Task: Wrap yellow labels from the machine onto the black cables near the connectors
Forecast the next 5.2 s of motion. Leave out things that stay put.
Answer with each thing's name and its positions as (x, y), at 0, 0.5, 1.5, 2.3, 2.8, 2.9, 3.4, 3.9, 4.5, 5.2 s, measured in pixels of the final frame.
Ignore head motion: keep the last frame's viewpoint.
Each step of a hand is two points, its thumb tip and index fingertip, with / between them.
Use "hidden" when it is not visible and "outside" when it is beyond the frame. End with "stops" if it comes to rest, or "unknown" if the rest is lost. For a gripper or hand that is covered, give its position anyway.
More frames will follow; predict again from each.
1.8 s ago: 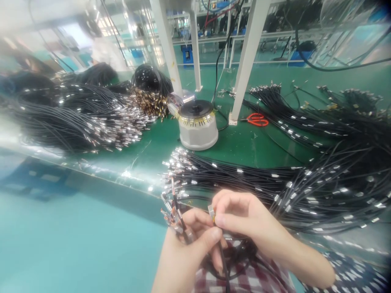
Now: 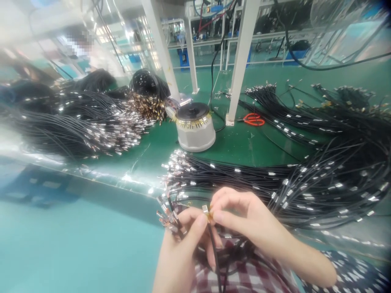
bunch of black cables with metal connectors: (176, 225) (178, 225) (178, 226) (180, 229) (175, 218) (176, 227) (186, 236) (181, 228) (172, 228) (174, 230)
yellow label: (210, 216) (208, 214) (206, 215) (205, 218) (198, 212) (193, 220) (153, 284) (160, 245) (153, 230) (152, 236)
yellow label: hidden hidden hidden hidden hidden hidden (205, 193) (208, 196) (213, 200) (204, 213)
left hand: (206, 214)/(208, 230) (216, 221)/(210, 227) (209, 217)/(208, 233) (208, 221)/(209, 234) (196, 208)/(198, 235) (205, 235)/(198, 263) outside/(236, 245) (220, 250)/(214, 231) (205, 218)/(203, 222) (210, 223)/(208, 226)
right hand: (213, 216)/(216, 225) (213, 213)/(219, 225) (206, 213)/(213, 223) (205, 219)/(212, 224) (215, 195)/(208, 198) (216, 194)/(209, 199) (214, 203)/(210, 202) (197, 225)/(187, 218) (214, 200)/(221, 194) (205, 213)/(219, 202)

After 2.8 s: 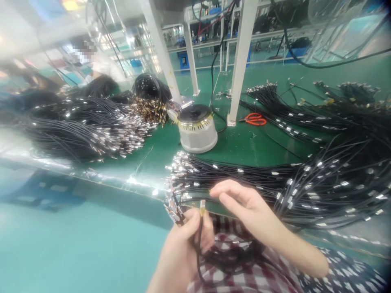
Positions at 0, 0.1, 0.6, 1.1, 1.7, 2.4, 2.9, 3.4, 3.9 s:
bunch of black cables with metal connectors: (180, 218) (182, 227) (191, 236) (186, 228) (178, 228) (179, 230) (180, 231) (179, 234) (177, 227)
yellow label: (202, 212) (198, 220) (161, 282) (166, 245) (159, 230) (159, 236) (158, 238) (158, 246) (158, 231)
yellow label: hidden hidden (209, 194) (212, 197) (217, 200) (209, 214) (209, 214) (208, 216) (206, 212)
left hand: (200, 208)/(203, 235) (210, 235)/(204, 263) outside/(241, 244) (225, 249)/(219, 231) (210, 218)/(207, 223) (214, 223)/(212, 226) (215, 225)/(212, 227) (213, 224)/(211, 225) (204, 213)/(206, 231)
right hand: (219, 195)/(212, 199) (220, 194)/(213, 199) (218, 203)/(214, 203) (202, 225)/(192, 219) (218, 200)/(224, 194) (210, 213)/(223, 202) (209, 213)/(224, 204) (205, 216)/(221, 207) (210, 212)/(221, 202)

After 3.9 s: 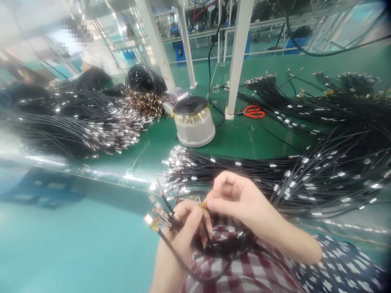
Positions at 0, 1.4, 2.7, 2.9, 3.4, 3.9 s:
bunch of black cables with metal connectors: (173, 221) (179, 219) (181, 230) (187, 222) (177, 218) (176, 211)
left hand: (201, 206)/(203, 224) (211, 217)/(211, 220) (215, 233)/(217, 234) (222, 223)/(220, 227) (196, 203)/(205, 207) (199, 199)/(200, 197)
right hand: (207, 205)/(218, 195) (203, 209)/(211, 190) (204, 241)/(190, 245) (204, 195)/(200, 202) (209, 186)/(212, 196) (215, 177)/(217, 189)

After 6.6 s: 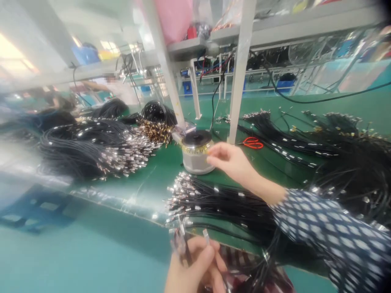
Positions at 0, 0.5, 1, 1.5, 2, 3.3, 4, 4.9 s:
bunch of black cables with metal connectors: (183, 248) (190, 255) (191, 258) (191, 260) (192, 261) (191, 257) (195, 260) (197, 278)
yellow label: (208, 152) (216, 243) (215, 244) (216, 244) (216, 245) (215, 246) (218, 257) (168, 243)
left hand: (216, 244)/(218, 250) (218, 247)/(214, 251) (221, 251)/(216, 256) (221, 255)/(217, 258) (220, 250)/(218, 256) (218, 249)/(219, 261) (224, 264)/(223, 276) (227, 280)/outside
right hand: (209, 162)/(209, 158) (218, 244)/(225, 248) (217, 245)/(223, 249) (216, 244)/(223, 250) (217, 245)/(225, 250) (216, 241)/(223, 248) (218, 259)/(220, 257) (201, 260)/(186, 248)

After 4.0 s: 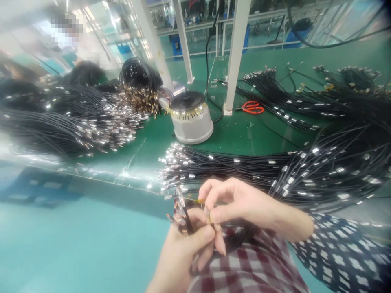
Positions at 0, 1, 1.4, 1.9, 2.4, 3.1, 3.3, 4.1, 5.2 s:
bunch of black cables with metal connectors: (186, 223) (187, 238) (193, 229) (180, 221) (183, 230) (186, 227) (186, 228) (187, 231) (188, 234)
yellow label: (209, 219) (154, 211) hidden hidden hidden hidden hidden hidden hidden
yellow label: (200, 201) hidden hidden hidden hidden (217, 207) (215, 207) (213, 208) (211, 208)
left hand: (215, 224)/(214, 233) (217, 239)/(228, 261) (224, 227)/(227, 243) (201, 207)/(211, 220) (226, 228)/(218, 242) (216, 216)/(215, 227) (215, 216)/(213, 225) (218, 217)/(215, 228) (218, 221)/(215, 229)
right hand: (208, 221)/(211, 219) (193, 221)/(177, 212) (185, 200)/(189, 201) (212, 200)/(214, 212) (212, 195)/(214, 206) (219, 208)/(223, 191) (216, 210)/(223, 195) (212, 211)/(225, 195) (215, 198)/(210, 194)

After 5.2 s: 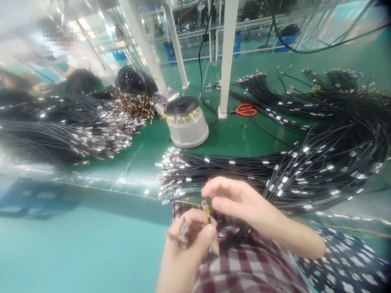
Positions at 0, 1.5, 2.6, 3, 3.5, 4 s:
bunch of black cables with metal connectors: (185, 238) (182, 227) (168, 222) (181, 240) (193, 221) (194, 219)
left hand: (214, 223)/(212, 232) (211, 218)/(207, 220) (191, 207)/(192, 202) (216, 239)/(220, 250) (209, 217)/(213, 222) (202, 209)/(210, 217)
right hand: (210, 201)/(205, 197) (202, 206)/(209, 212) (220, 167)/(218, 174) (176, 254)/(180, 242) (195, 200)/(197, 208) (202, 191)/(205, 200)

